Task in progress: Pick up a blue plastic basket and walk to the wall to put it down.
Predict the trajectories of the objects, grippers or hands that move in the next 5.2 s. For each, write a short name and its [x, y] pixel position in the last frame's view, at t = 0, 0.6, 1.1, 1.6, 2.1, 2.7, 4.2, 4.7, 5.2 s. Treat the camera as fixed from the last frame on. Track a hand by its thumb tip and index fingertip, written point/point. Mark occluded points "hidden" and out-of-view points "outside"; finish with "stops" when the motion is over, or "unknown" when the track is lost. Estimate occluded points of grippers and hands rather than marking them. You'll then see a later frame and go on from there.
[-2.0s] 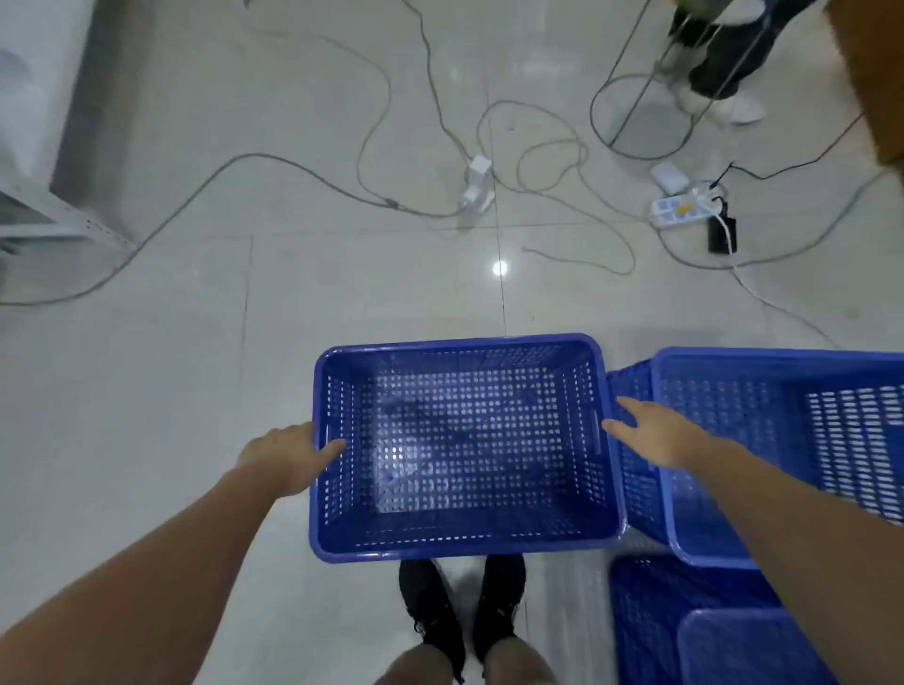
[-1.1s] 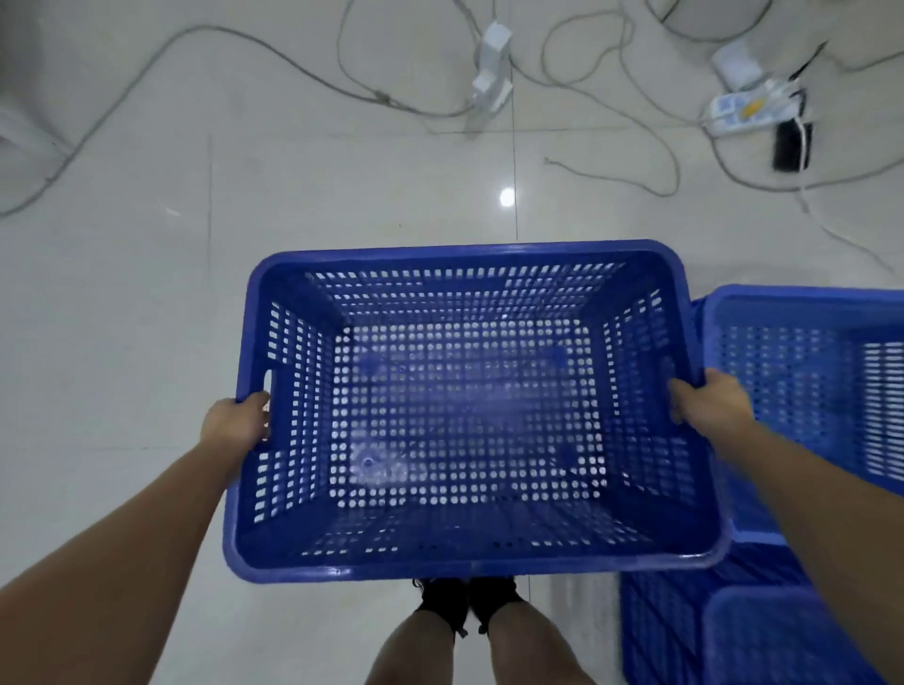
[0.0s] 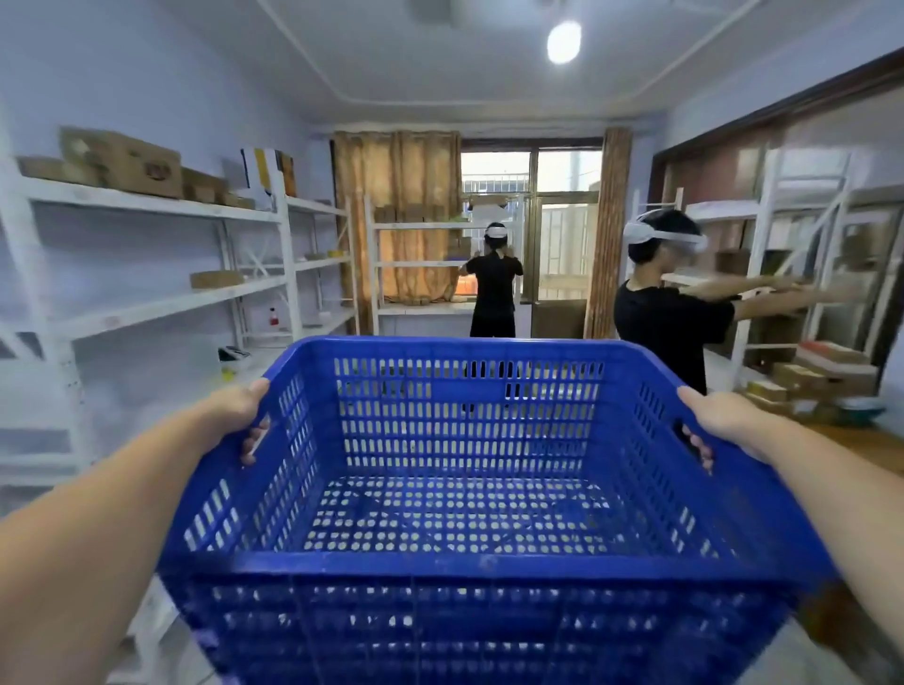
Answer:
dark blue plastic basket: [477, 511] [352, 527] [164, 545] [2, 594] outside outside outside outside outside
left hand: [269, 379]/[265, 422] [88, 480]/[70, 505] outside outside outside outside outside outside outside
right hand: [680, 390]/[690, 435] [525, 404]/[541, 430] [351, 413]/[361, 425] [192, 421]/[210, 429] [23, 471]/[46, 479] outside outside outside outside

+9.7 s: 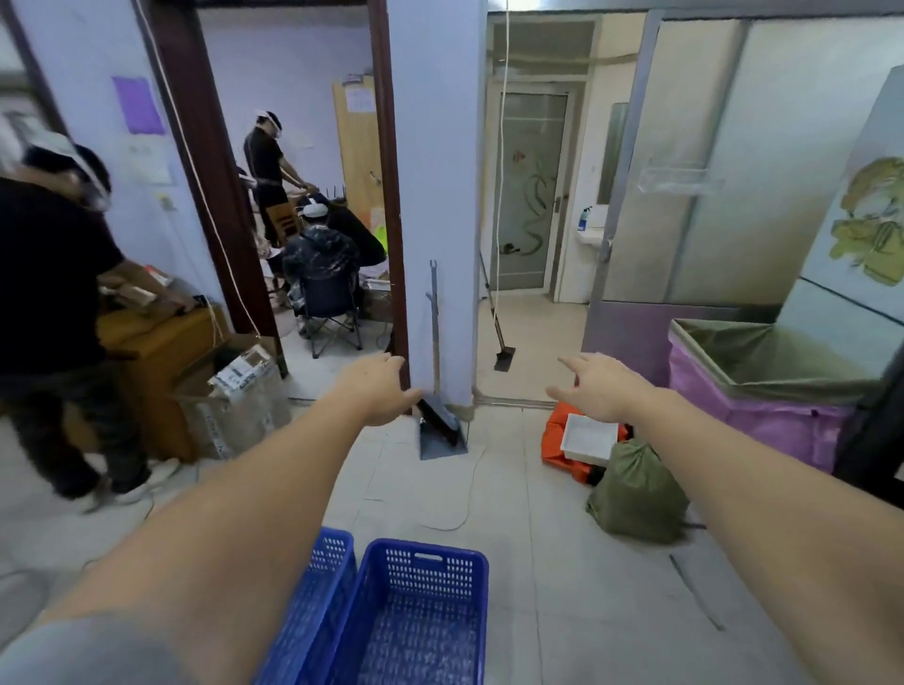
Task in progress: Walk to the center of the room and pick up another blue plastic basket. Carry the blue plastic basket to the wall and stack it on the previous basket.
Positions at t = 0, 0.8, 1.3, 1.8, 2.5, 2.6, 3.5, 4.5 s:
dark blue plastic basket: [417, 621] [417, 621] [417, 621] [417, 621] [408, 666] [410, 680] [378, 612] [202, 436]
left hand: [424, 387]/[399, 360] [331, 365]/[307, 370] [271, 426]/[227, 435] [287, 589]/[248, 621] outside outside outside outside
right hand: [547, 385]/[563, 353] [420, 330]/[422, 312] [347, 363]/[338, 350] [363, 461]/[352, 452] [417, 548]/[410, 533] [421, 551]/[417, 539] [379, 468]/[395, 469] [261, 273]/[285, 281]

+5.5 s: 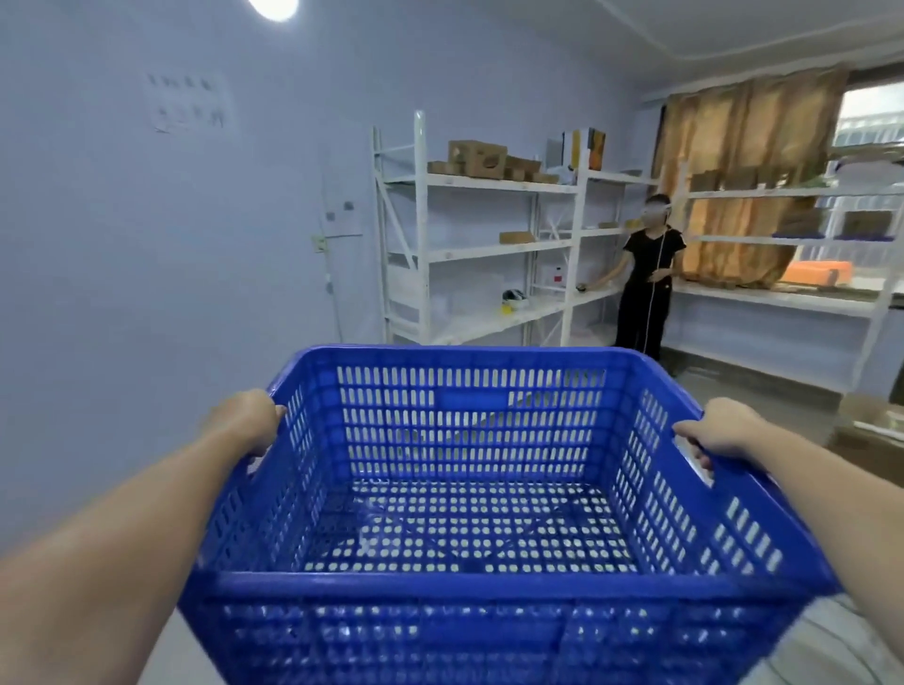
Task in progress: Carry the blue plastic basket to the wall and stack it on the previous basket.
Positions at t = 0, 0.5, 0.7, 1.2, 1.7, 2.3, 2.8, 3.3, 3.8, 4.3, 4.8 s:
dark blue plastic basket: [487, 516] [367, 430] [351, 411] [305, 380] [267, 359] [259, 354] [260, 386] [276, 436] [272, 439] stops
left hand: [265, 416]/[261, 425] [187, 391]/[185, 411] [179, 387]/[174, 405] [125, 398]/[135, 401] [128, 371]/[126, 379] [145, 371]/[142, 380] [173, 401]/[163, 412] [198, 451]/[193, 459] [195, 455]/[189, 463] stops
right hand: [681, 431]/[706, 456] [512, 376]/[524, 393] [475, 363]/[487, 378] [396, 339]/[407, 349] [354, 331]/[362, 339] [325, 331]/[332, 337] [319, 365]/[327, 370] [327, 410]/[335, 413] [322, 412]/[331, 417] stops

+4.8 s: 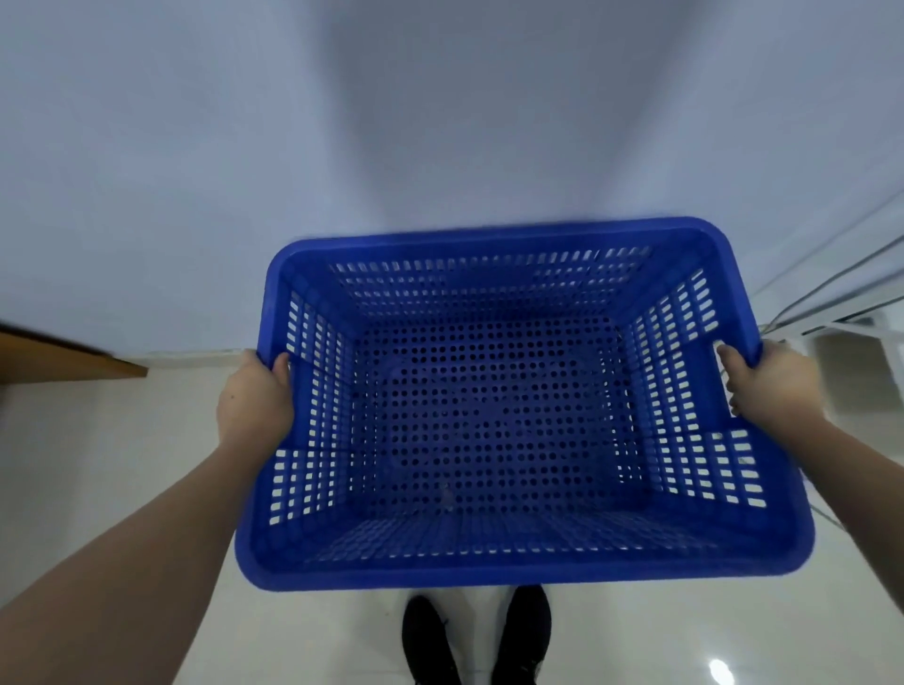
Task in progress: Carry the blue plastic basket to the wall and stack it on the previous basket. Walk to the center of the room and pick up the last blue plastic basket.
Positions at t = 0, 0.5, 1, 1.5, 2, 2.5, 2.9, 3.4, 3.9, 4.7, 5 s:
dark blue plastic basket: [508, 407] [509, 410] [506, 416] [563, 506] stops
left hand: [284, 351]/[267, 373] [283, 358]/[264, 378] [303, 387]/[256, 360] outside unknown
right hand: [721, 342]/[740, 373] [722, 345]/[739, 376] [724, 354]/[778, 335] unknown

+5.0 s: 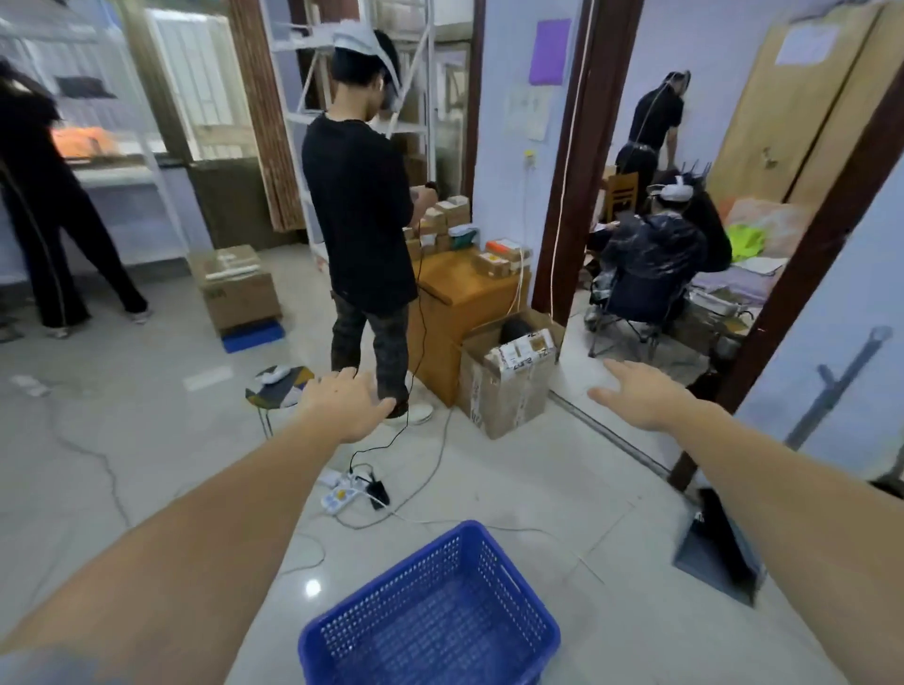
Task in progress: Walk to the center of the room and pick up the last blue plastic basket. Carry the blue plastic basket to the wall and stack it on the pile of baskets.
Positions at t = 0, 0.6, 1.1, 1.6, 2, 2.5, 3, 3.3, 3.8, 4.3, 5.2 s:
lighter blue plastic basket: [431, 619] [431, 619] [431, 619] [433, 638] [433, 631] [406, 520] [371, 373] [316, 365] [132, 454] outside hidden
left hand: [396, 396]/[367, 379] [303, 501]/[273, 494] [340, 605]/[311, 613] outside outside [238, 567]/[239, 590] [87, 379]/[60, 381] outside outside unknown
right hand: [589, 386]/[608, 359] [486, 442]/[493, 421] [494, 521]/[498, 507] [508, 578]/[515, 566] [511, 568]/[513, 572] [495, 443]/[502, 451] [459, 261]/[475, 270] [415, 238]/[429, 246] [262, 276]/[282, 285] outside unknown

